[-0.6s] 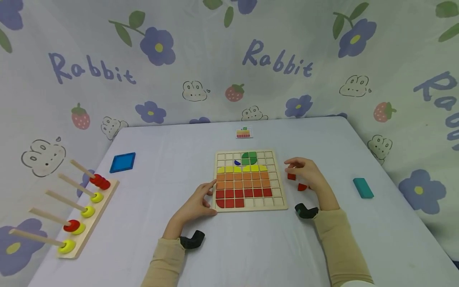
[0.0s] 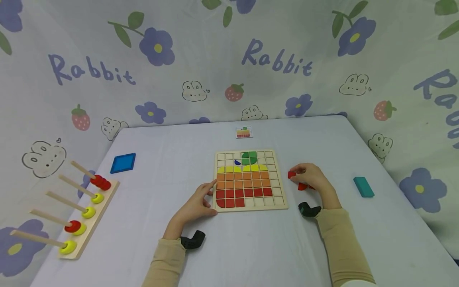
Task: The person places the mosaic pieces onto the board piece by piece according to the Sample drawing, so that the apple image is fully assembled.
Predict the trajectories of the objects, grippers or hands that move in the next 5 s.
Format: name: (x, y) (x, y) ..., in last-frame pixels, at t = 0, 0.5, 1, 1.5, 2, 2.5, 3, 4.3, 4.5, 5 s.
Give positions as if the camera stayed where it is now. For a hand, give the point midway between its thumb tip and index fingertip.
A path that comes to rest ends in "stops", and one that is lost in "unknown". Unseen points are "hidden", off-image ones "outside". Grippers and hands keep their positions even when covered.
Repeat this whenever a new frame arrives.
red square tile: (292, 175) (281, 173) (252, 195) (249, 202) stops
red square tile: (314, 186) (314, 186) (314, 186) (314, 186) (314, 186) (314, 186) (316, 186) (260, 202) stops
right hand: (288, 176) (278, 172) (249, 194) (246, 202) (270, 181) (308, 181) (315, 188) (258, 201) (266, 195) (299, 186)

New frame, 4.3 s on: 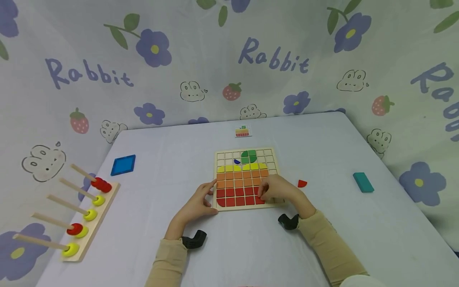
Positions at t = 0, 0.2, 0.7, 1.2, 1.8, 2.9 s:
red quarter-circle tile: (302, 183) (302, 183) (301, 184) (300, 184) (278, 188) (267, 199)
right hand: (257, 200) (265, 193) (298, 184) (299, 187) (276, 189) (265, 198)

